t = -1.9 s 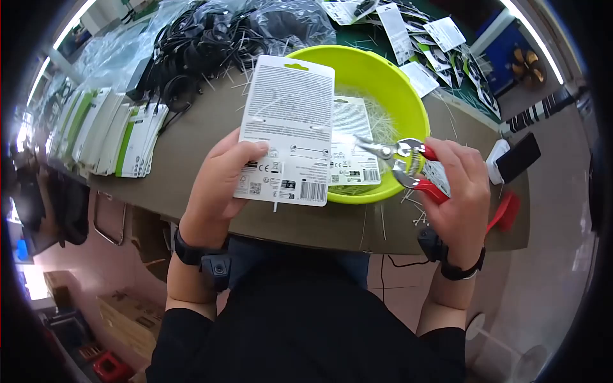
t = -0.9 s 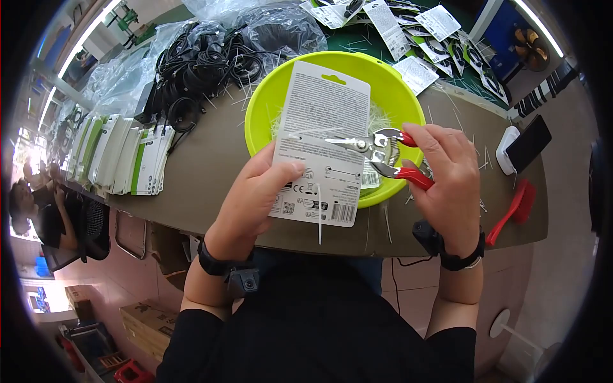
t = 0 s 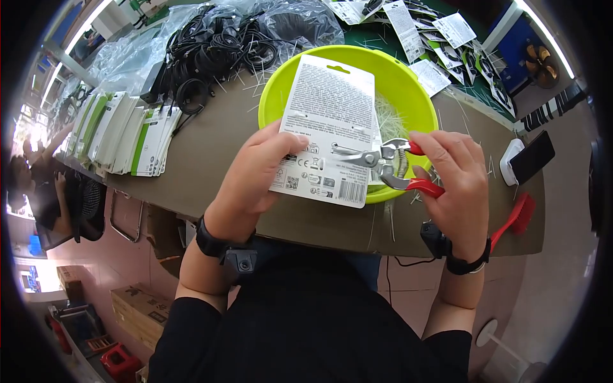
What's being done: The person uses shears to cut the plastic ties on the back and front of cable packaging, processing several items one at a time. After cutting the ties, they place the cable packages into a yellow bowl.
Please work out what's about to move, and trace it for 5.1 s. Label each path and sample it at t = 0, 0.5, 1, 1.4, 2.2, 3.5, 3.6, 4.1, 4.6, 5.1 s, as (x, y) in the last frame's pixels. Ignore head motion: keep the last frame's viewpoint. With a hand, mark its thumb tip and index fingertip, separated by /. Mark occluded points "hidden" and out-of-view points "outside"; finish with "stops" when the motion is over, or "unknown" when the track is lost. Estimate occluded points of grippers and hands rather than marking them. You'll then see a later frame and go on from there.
red-handled shears: (390, 162) (404, 145) (420, 111) (378, 148) (312, 149) (396, 96) (434, 113) (406, 141) (414, 143) (389, 141)
carded USB-C cable package: (326, 131) (326, 118) (339, 132) (270, 101) (277, 90) (202, 170) stops
carded USB-C cable package: (374, 153) (374, 153) (374, 153) (374, 153) (374, 153) (366, 114) (354, 100) (321, 118) (328, 121) (359, 135)
left hand: (302, 140)/(321, 124) (312, 141)/(326, 122) (310, 120)/(293, 73) (257, 107)/(266, 80) (260, 113)/(262, 89) (346, 119)/(355, 119) (323, 116)/(338, 105) (291, 137)/(307, 120) (296, 142)/(311, 121) (333, 160)/(344, 135)
right hand: (425, 167)/(421, 133) (404, 169)/(409, 141) (376, 144)/(377, 121) (386, 169)/(396, 127) (342, 165)/(342, 129) (388, 137)/(377, 115) (420, 152)/(420, 108) (431, 169)/(436, 123) (432, 170)/(438, 132) (422, 159)/(424, 118)

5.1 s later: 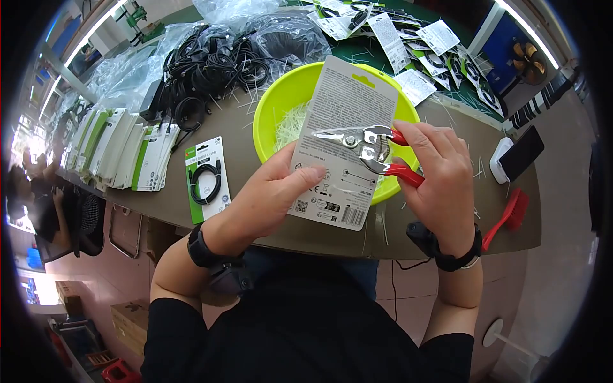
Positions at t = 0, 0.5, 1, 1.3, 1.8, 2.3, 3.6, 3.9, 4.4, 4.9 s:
red-handled shears: (372, 147) (396, 148) (370, 167) (396, 106) (394, 126) (359, 147) (439, 89) (449, 76) (476, 70) (448, 81)
carded USB-C cable package: (343, 144) (315, 135) (317, 133) (370, 111) (305, 102) (295, 87) (207, 187) stops
carded USB-C cable package: (415, 86) (415, 86) (415, 86) (415, 86) (415, 86) (415, 86) (409, 89) (420, 82) (421, 102) (421, 102)
left hand: (320, 168)/(331, 146) (297, 146)/(315, 132) (298, 143)/(315, 130) (355, 170)/(362, 133) (289, 114)/(299, 97) (286, 118)/(283, 94) (257, 84)/(268, 48) (357, 50)/(358, 33) (417, 70)/(399, 47) (399, 47)/(373, 33)
right hand: (404, 162)/(402, 124) (417, 161)/(418, 123) (401, 181)/(395, 152) (371, 156)/(380, 121) (388, 151)/(393, 121) (393, 164)/(388, 131) (422, 82)/(427, 92) (434, 79)/(436, 79) (465, 56)/(464, 58) (445, 64)/(443, 67)

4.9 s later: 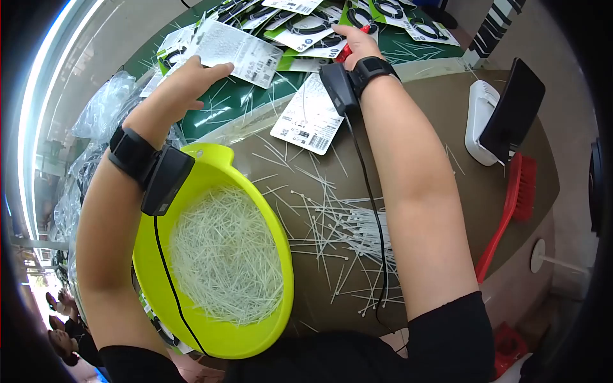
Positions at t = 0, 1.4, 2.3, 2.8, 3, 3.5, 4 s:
red-handled shears: (352, 43) (183, 251) outside (209, 354) (219, 342) (178, 360) (194, 367)
carded USB-C cable package: (235, 53) (146, 212) (140, 311) (155, 319) (159, 314) (174, 325) (160, 320)
carded USB-C cable package: hidden (170, 273) (160, 362) stops
carded USB-C cable package: hidden (263, 327) (194, 371) stops
left hand: (230, 66)/(200, 65) (124, 229)/(139, 195) (123, 336)/(158, 328) (132, 335)/(168, 334) (140, 333)/(177, 328) (150, 342)/(191, 346) (149, 336)/(181, 335)
right hand: (333, 23)/(335, 28) (194, 326)/(169, 247) outside (253, 366)/(205, 359) (266, 360)/(224, 348) (217, 370)/(166, 363) (226, 378)/(181, 368)

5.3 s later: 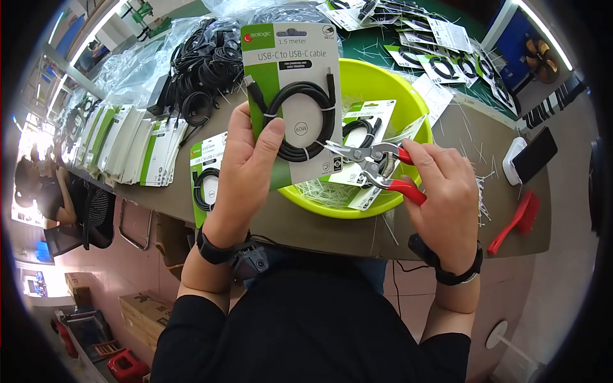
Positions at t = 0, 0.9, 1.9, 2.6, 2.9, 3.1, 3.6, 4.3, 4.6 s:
red-handled shears: (378, 163) (365, 127) (406, 146) (412, 153) (400, 157) (397, 157) (384, 137) (400, 144) (364, 168)
carded USB-C cable package: (292, 103) (252, 109) (215, 168) stops
carded USB-C cable package: (363, 134) (363, 134) (370, 119) (330, 103) (329, 112) (328, 115) (337, 131) (311, 123) (308, 121)
left hand: (278, 118)/(275, 101) (221, 129)/(224, 112) (342, 125)/(335, 116) (290, 93)/(353, 121) (284, 101)/(346, 125) (284, 102)/(350, 126) (296, 118)/(355, 144) (311, 119)/(358, 134) (300, 116)/(343, 116)
right hand: (411, 183)/(411, 142) (372, 159)/(379, 118) (401, 167)/(417, 131) (429, 177)/(441, 140) (422, 176)/(430, 141) (420, 180)/(426, 146) (417, 164)/(420, 117) (416, 171)/(422, 125) (398, 181)/(397, 143)

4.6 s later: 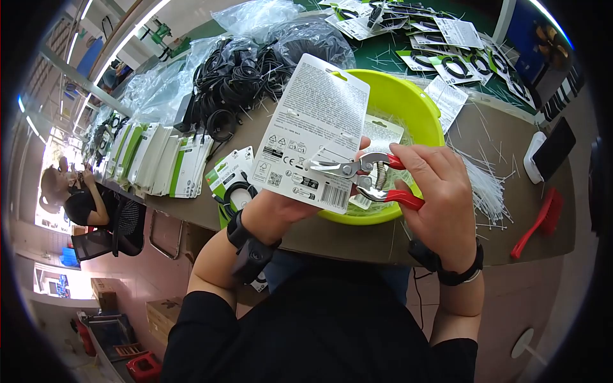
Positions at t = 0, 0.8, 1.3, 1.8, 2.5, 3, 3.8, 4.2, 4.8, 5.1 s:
red-handled shears: (370, 175) (420, 161) (378, 172) (335, 154) (400, 137) (440, 154) (401, 163) (389, 152) (395, 149) (381, 176)
carded USB-C cable package: (312, 134) (305, 125) (295, 118) (309, 125) (271, 206) stops
carded USB-C cable package: (379, 144) (379, 144) (379, 144) (379, 144) (361, 160) (336, 131) (326, 137) (345, 143) (341, 151) (328, 143)
left hand: (306, 130)/(350, 126) (290, 124)/(303, 105) (296, 131)/(298, 111) (303, 137)/(312, 117) (339, 168)/(332, 155) (319, 139)/(332, 131) (298, 154)/(313, 136) (321, 160)/(334, 141) (320, 160)/(335, 145) (306, 152)/(325, 138)
right hand: (405, 186)/(399, 149) (435, 184)/(436, 142) (415, 188)/(408, 151) (365, 178)/(360, 145) (398, 162)/(413, 132) (437, 173)/(446, 134) (427, 181)/(428, 146) (422, 166)/(419, 129) (413, 176)/(411, 141) (419, 181)/(409, 149)

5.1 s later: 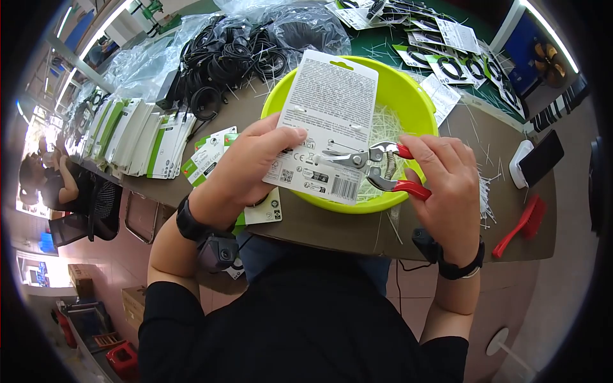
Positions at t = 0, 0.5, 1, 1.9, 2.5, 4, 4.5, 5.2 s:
red-handled shears: (379, 165) (402, 110) (426, 100) (384, 153) (455, 96) (446, 50) (459, 56) (500, 84)
carded USB-C cable package: (324, 126) (376, 97) (334, 97) (313, 84) (224, 136) hidden hidden (267, 183)
carded USB-C cable package: (440, 98) (440, 98) (440, 98) (440, 98) hidden (418, 89) (413, 65) (313, 17)
bunch of carded cable packages: (457, 35) (457, 35) (457, 35) (457, 35) hidden (459, 41) (467, 38) (484, 39)
left hand: (303, 133)/(322, 120) (353, 157)/(359, 119) (313, 110)/(329, 92) (305, 118)/(305, 90) (187, 142)/(199, 130) (411, 79)/(398, 67) (406, 45)/(399, 49) (263, 31)/(277, 27)
right hand: (416, 172)/(411, 139) (375, 152)/(382, 124) (395, 136)/(400, 109) (399, 182)/(397, 145) (434, 98)/(446, 84) (448, 35)/(450, 41) (459, 42)/(461, 44) (499, 60)/(496, 55)

